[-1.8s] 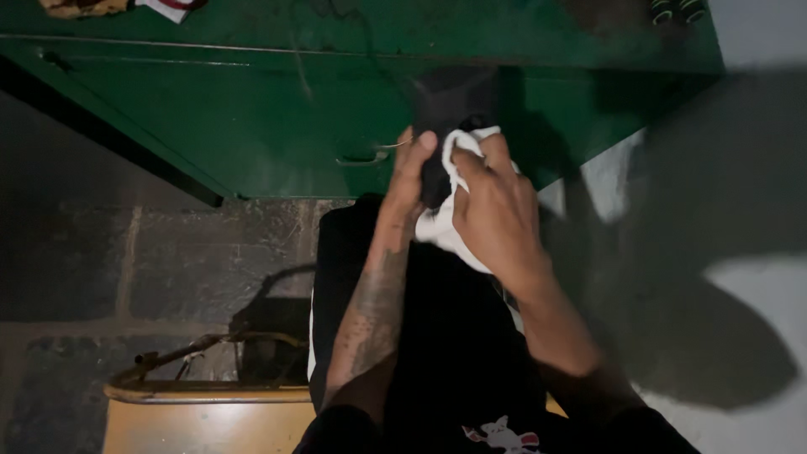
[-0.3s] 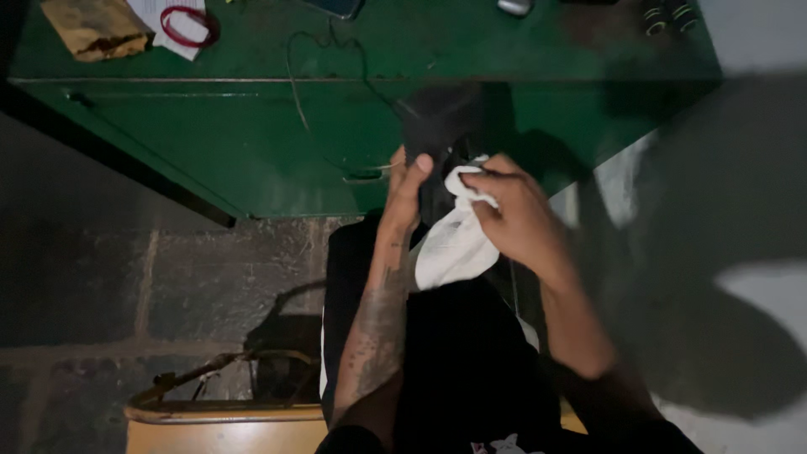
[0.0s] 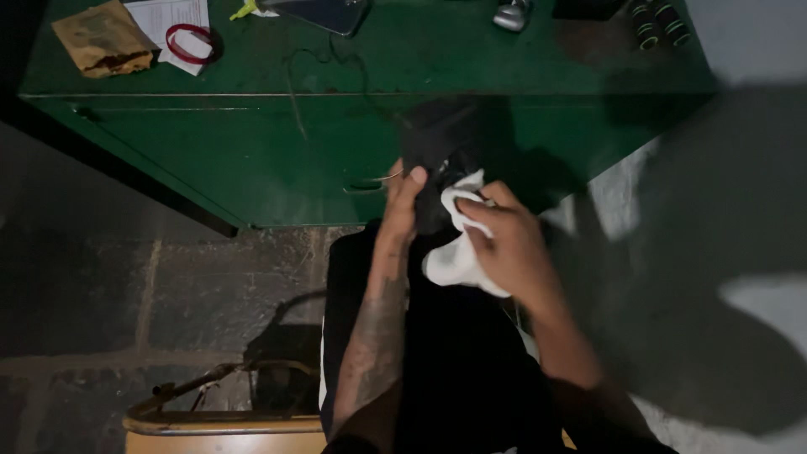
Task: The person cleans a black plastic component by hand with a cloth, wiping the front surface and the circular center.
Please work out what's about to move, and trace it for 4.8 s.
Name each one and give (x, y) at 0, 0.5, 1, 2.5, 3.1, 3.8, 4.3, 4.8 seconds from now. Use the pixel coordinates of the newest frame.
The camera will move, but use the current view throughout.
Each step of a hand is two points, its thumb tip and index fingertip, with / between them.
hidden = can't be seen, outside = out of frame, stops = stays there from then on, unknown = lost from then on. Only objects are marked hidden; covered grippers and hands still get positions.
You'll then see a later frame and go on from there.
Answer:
black plastic speaker: (441, 154) (456, 152) (462, 181) (418, 166) (440, 181) (428, 177) (428, 165) (436, 170)
white cloth: (460, 246) (466, 229) (496, 174) (462, 219) (485, 225) (467, 221) (462, 204) (461, 207)
left hand: (417, 167)/(423, 142) (429, 167)/(451, 162) (448, 186)/(460, 161) (367, 156)/(417, 140) (387, 152)/(425, 152) (392, 157)/(419, 154) (401, 154)/(422, 156) (423, 171)/(397, 141)
right hand: (476, 225)/(466, 205) (483, 213)/(503, 171) (503, 135)/(530, 80) (478, 195)/(486, 156) (506, 166)/(508, 133) (483, 189)/(487, 153) (469, 173)/(475, 138) (467, 192)/(483, 154)

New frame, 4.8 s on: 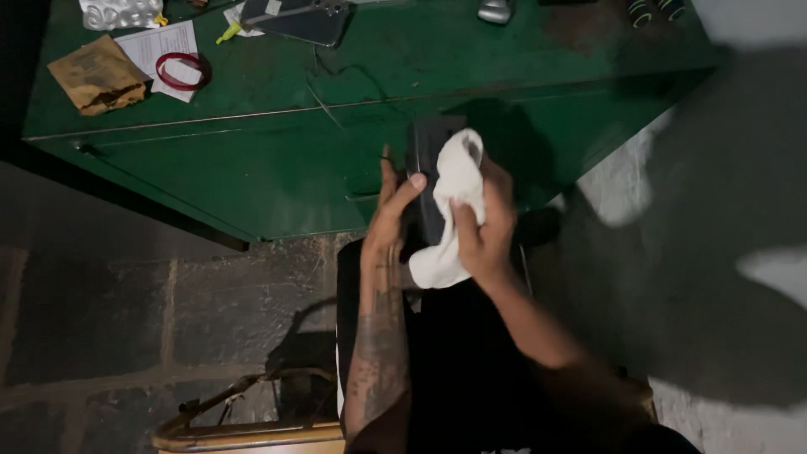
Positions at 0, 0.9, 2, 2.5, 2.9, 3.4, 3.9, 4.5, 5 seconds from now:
black plastic speaker: (430, 174) (438, 173) (429, 170) (426, 163) (432, 163) (428, 160) (424, 160) (435, 159) (427, 158)
white cloth: (454, 212) (476, 236) (473, 242) (468, 231) (475, 233) (473, 228) (479, 239) (491, 232) (476, 226)
left hand: (415, 177)/(389, 148) (438, 180)/(367, 130) (432, 184)/(357, 126) (440, 189)/(353, 123) (452, 196)/(356, 120) (456, 194)/(351, 120) (452, 193)/(343, 125) (463, 200)/(361, 120) (456, 200)/(357, 114)
right hand: (459, 196)/(471, 157) (468, 180)/(478, 156) (452, 184)/(457, 153) (470, 182)/(458, 161) (462, 176)/(486, 151) (466, 178)/(475, 160) (466, 179)/(470, 170) (473, 179)/(481, 174) (476, 161)/(484, 161)

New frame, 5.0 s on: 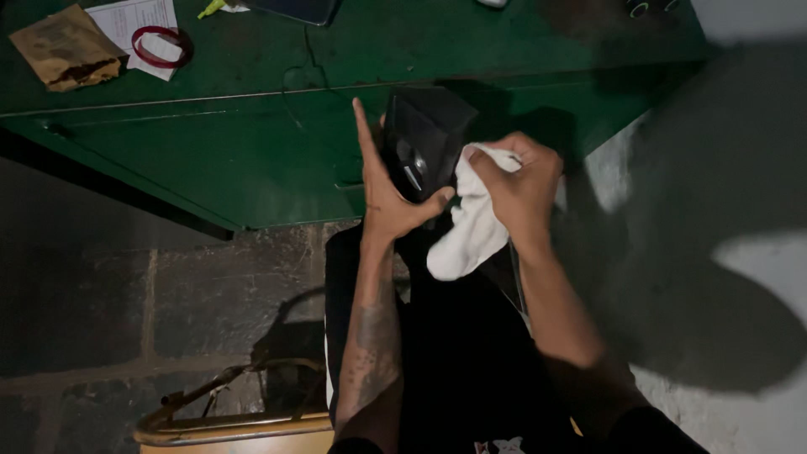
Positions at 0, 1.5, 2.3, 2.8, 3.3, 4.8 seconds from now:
black plastic speaker: (425, 146) (440, 157) (430, 161) (435, 162) (407, 159) (415, 144)
white cloth: (473, 217) (487, 211) (529, 250) (493, 251) (467, 248) (472, 262)
left hand: (455, 190)/(353, 98) (446, 176)/(401, 109) (429, 169)/(389, 110) (432, 171)/(389, 115) (394, 160)/(390, 125) (437, 177)/(369, 107)
right hand: (474, 151)/(481, 151) (471, 158)/(479, 145) (481, 194)/(481, 181) (456, 208)/(451, 195) (447, 208)/(446, 191) (454, 201)/(456, 194)

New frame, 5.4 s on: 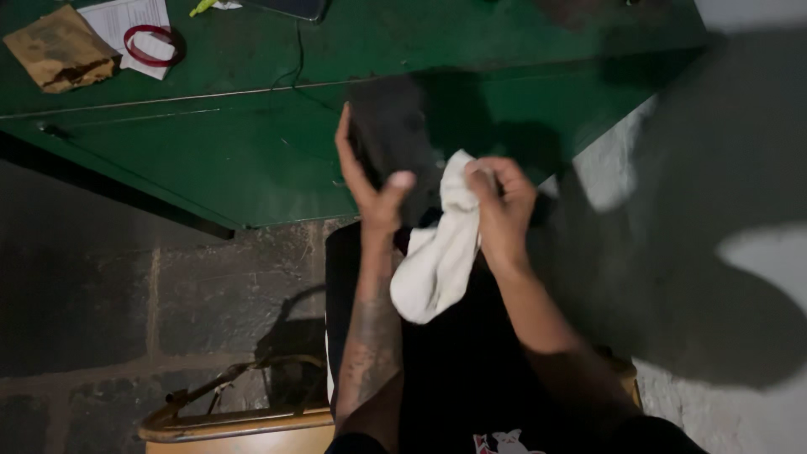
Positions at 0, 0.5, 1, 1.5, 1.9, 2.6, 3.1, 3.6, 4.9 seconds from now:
black plastic speaker: (393, 141) (395, 157) (381, 158) (392, 166) (389, 169) (392, 178) (397, 177) (392, 172) (415, 177)
white cloth: (441, 246) (438, 222) (413, 228) (433, 204) (437, 222) (447, 200) (449, 196) (448, 200) (455, 204)
left hand: (403, 172)/(347, 113) (356, 163)/(383, 142) (337, 167)/(367, 143) (342, 164)/(374, 142) (338, 161)/(375, 134) (351, 164)/(381, 144) (354, 164)/(382, 142) (351, 162)/(380, 140) (384, 175)/(411, 157)
right hand: (470, 168)/(470, 165) (435, 169)/(447, 158) (403, 208)/(418, 182) (435, 166)/(458, 144) (434, 168)/(458, 145) (448, 132)/(461, 105) (446, 139)/(463, 116) (449, 155)/(442, 132) (462, 158)/(465, 128)

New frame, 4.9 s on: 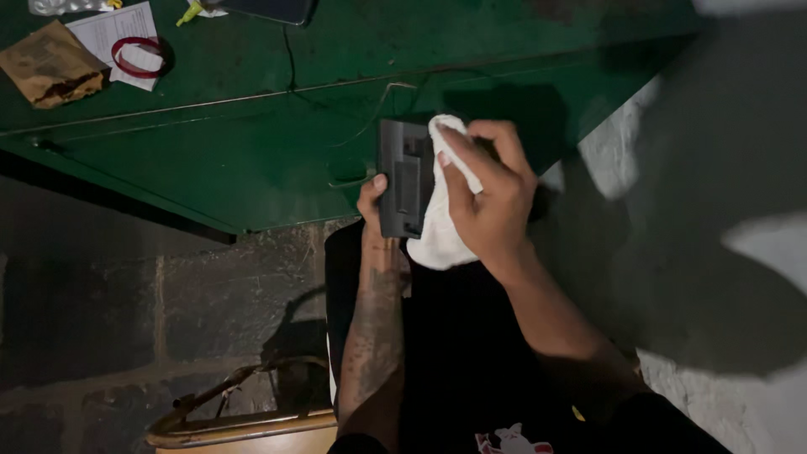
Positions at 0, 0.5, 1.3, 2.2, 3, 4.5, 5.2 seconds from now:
black plastic speaker: (407, 177) (406, 175) (405, 169) (413, 150) (383, 158) (381, 151) (389, 147)
white cloth: (443, 204) (435, 206) (434, 205) (414, 219) (411, 230) (441, 265) (457, 251)
left hand: (376, 176)/(403, 156) (381, 184)/(405, 170) (385, 180)/(380, 124) (409, 164)/(367, 102) (364, 158)/(336, 106) (378, 174)/(319, 106) (408, 176)/(324, 116)
right hand: (448, 157)/(449, 128) (450, 169)/(447, 140) (448, 169)/(453, 146) (423, 195)/(429, 173) (418, 204)/(424, 184) (451, 189)/(440, 185) (448, 202)/(445, 189)

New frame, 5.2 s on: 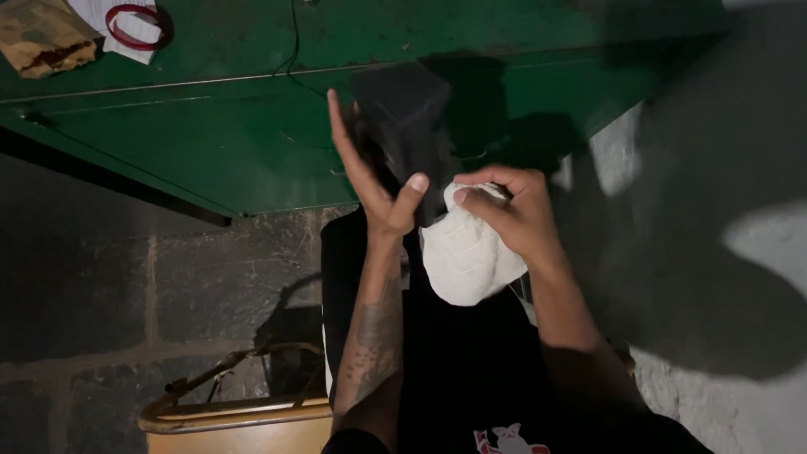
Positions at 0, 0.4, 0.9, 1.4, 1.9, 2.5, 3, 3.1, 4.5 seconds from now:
black plastic speaker: (403, 139) (416, 138) (387, 133) (373, 134) (391, 131) (402, 133) (403, 134) (402, 134) (440, 152)
white cloth: (467, 250) (470, 247) (445, 231) (440, 216) (447, 220) (454, 232) (455, 227) (454, 227) (468, 194)
left hand: (422, 171)/(335, 101) (434, 175)/(342, 102) (416, 162)/(319, 116) (398, 156)/(306, 121) (410, 147)/(323, 101) (419, 149)/(331, 97) (424, 149)/(335, 96) (426, 148)/(335, 95) (428, 144)/(414, 107)
right hand: (460, 198)/(457, 184) (459, 196)/(461, 185) (433, 199)/(446, 169) (442, 205)/(440, 162) (451, 178)/(463, 151) (450, 181)/(457, 166) (452, 181)/(459, 168) (453, 181)/(459, 168) (457, 149)/(462, 129)

